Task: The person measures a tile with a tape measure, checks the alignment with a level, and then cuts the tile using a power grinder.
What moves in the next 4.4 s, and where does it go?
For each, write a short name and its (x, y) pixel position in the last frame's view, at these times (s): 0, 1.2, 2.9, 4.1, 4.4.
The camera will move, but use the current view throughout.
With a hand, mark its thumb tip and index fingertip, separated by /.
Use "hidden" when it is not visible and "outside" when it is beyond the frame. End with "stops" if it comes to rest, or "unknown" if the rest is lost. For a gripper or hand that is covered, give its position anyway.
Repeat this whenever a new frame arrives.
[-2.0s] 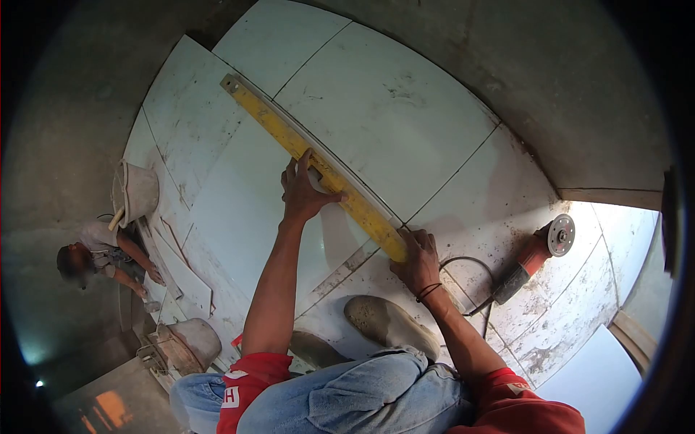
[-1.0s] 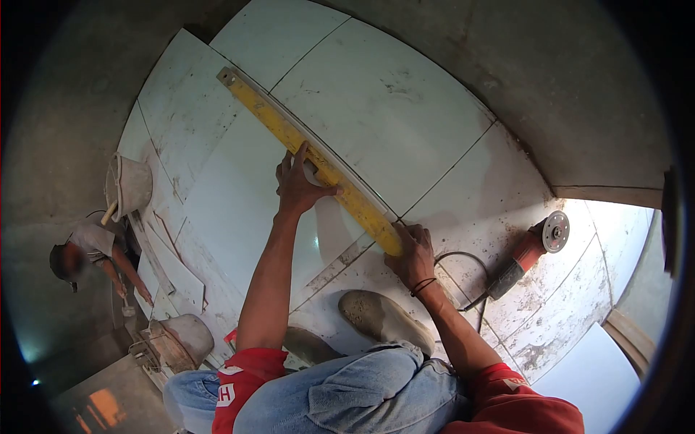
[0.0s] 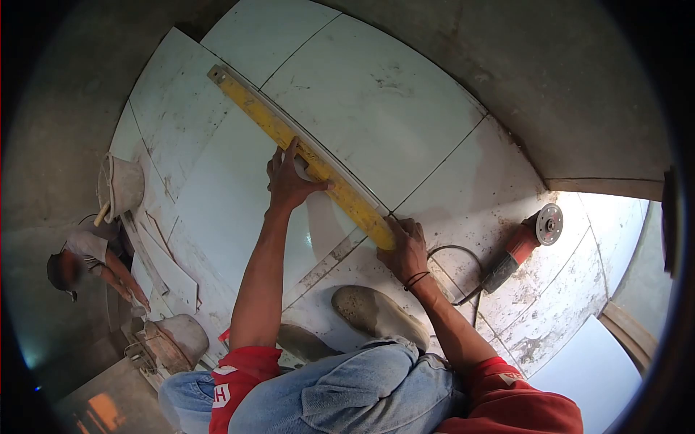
left hand: (331, 189)/(294, 138) (330, 190)/(293, 140) (214, 404)/(189, 347) outside (224, 269)/(190, 198)
right hand: (385, 251)/(388, 218) (385, 250)/(387, 218) outside/(271, 403) unknown

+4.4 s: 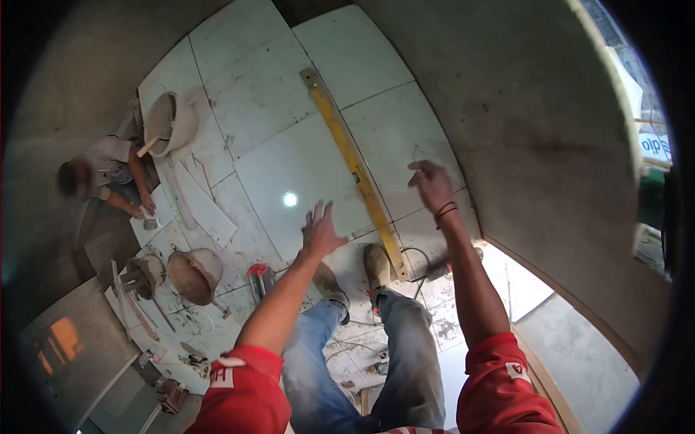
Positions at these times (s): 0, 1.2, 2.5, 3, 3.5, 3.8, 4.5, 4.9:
thin dark marking stick: (415, 180) (335, 110) (395, 223) (389, 227) (389, 226) hidden hidden hidden
left hand: (346, 241)/(329, 202) (354, 183)/(340, 144) (357, 184)/(344, 143) stops
right hand: (420, 165)/(413, 163) (338, 112)/(341, 110) (387, 224)/(398, 217) (385, 237)/(393, 220) (384, 236)/(393, 217) (381, 227)/(393, 211) stops

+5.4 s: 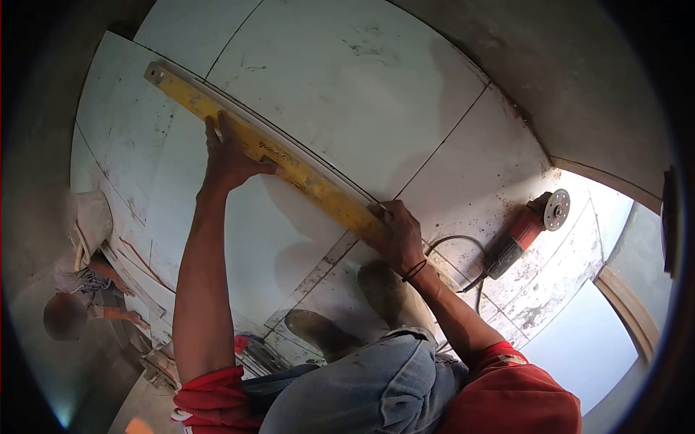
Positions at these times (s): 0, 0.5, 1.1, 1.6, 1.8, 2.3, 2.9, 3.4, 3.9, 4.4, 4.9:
yellow spirit level: (273, 157) (269, 162) (250, 166) (229, 156) (224, 156) (238, 154) (231, 161) (226, 161) (231, 159) (274, 163) (296, 166)
thin dark marking stick: hidden (382, 212) (253, 125) hidden hidden hidden hidden hidden hidden hidden hidden
left hand: (279, 171)/(220, 114) (277, 175)/(213, 116) (275, 175)/(212, 118) (272, 173)/(210, 119) (270, 173)/(210, 119) (273, 173)/(213, 115) (271, 174)/(210, 119) (268, 172)/(206, 119) (271, 173)/(210, 117) (278, 170)/(213, 109) (273, 163)/(216, 112)
right hand: (364, 234)/(381, 209) (369, 209)/(385, 205) (253, 124)/(259, 123) (192, 84)/(194, 77) (189, 85)/(191, 78) (195, 90)/(197, 80) (192, 87)/(194, 79) (192, 85)/(196, 77) (190, 88)/(192, 79) (343, 196)/(346, 179) (387, 255)/(386, 232)

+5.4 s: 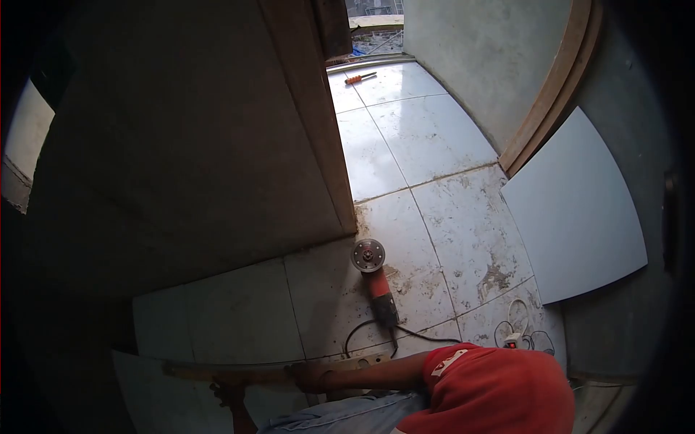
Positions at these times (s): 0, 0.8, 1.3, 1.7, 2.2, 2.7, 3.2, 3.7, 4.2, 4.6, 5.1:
yellow spirit level: (261, 375) (274, 372) (206, 373) (282, 378) stops
left hand: (248, 382)/(210, 376) (245, 373)/(206, 365) (191, 393)/(173, 390) outside unknown
right hand: (296, 380)/(287, 371) (311, 328)/(312, 324) (209, 370)/(217, 366) (278, 419)/(288, 414) unknown

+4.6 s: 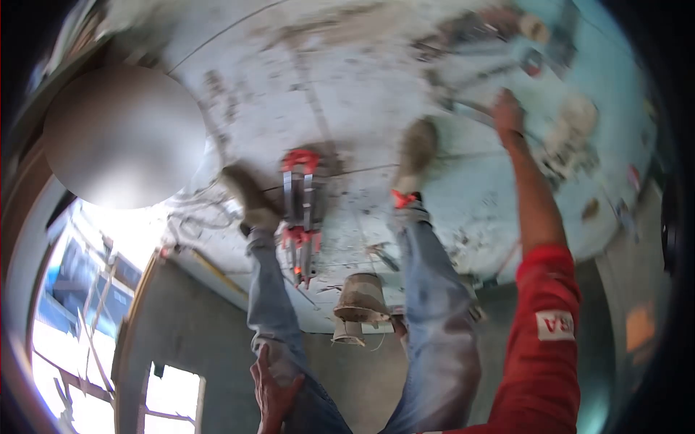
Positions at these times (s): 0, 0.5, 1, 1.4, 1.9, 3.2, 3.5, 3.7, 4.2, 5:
metal pincers: (440, 48) (440, 48) (229, 158) (156, 313) (98, 266) hidden (90, 256) (91, 254) (93, 250) hidden
left hand: (301, 379)/(258, 348) (290, 379)/(255, 352) (255, 383)/(235, 360) (194, 371)/(197, 357) (121, 385)/(132, 391) unknown
right hand: (498, 96)/(501, 87) (491, 65)/(493, 51) (240, 154)/(248, 134) (158, 321)/(163, 312) (100, 273)/(102, 268) unknown

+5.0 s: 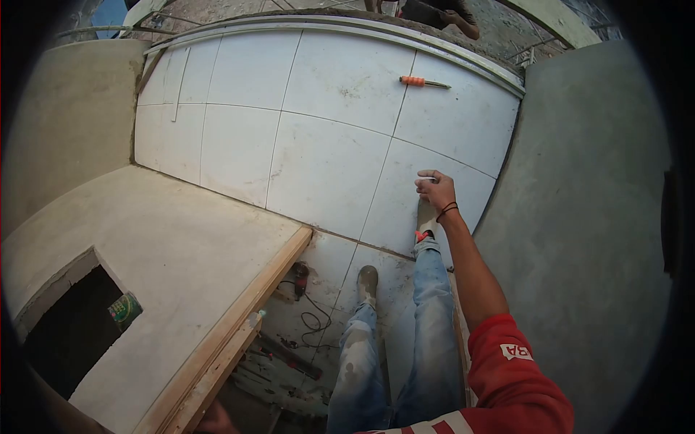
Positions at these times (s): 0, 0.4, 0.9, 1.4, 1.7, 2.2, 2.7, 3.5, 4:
yellow spirit level: (279, 301) (279, 301) (279, 301) (279, 301) (279, 301) (279, 301) (279, 301) (238, 265) (230, 267)
thin dark marking stick: (270, 270) (270, 270) (270, 270) (270, 270) (270, 270) (270, 270) (270, 270) (264, 271) (252, 278)
white cigarette: (427, 179) (396, 286) (383, 333) (381, 372) (359, 382) (279, 374) (261, 297) hidden hidden
left hand: (188, 417)/(182, 389) (184, 422)/(183, 395) (179, 413)/(172, 392) (179, 421)/(171, 394) (196, 418)/(179, 395) (223, 364)/(220, 359) (224, 313)/(214, 304) (242, 284)/(223, 275) (244, 283)/(224, 273)
right hand: (418, 179)/(418, 174) (398, 281)/(396, 274) (378, 332)/(378, 329) (380, 367)/(380, 367) (356, 382)/(356, 379) (278, 372)/(280, 368) (260, 299)/(262, 296) (260, 275)/(260, 274) (249, 282)/(248, 280)

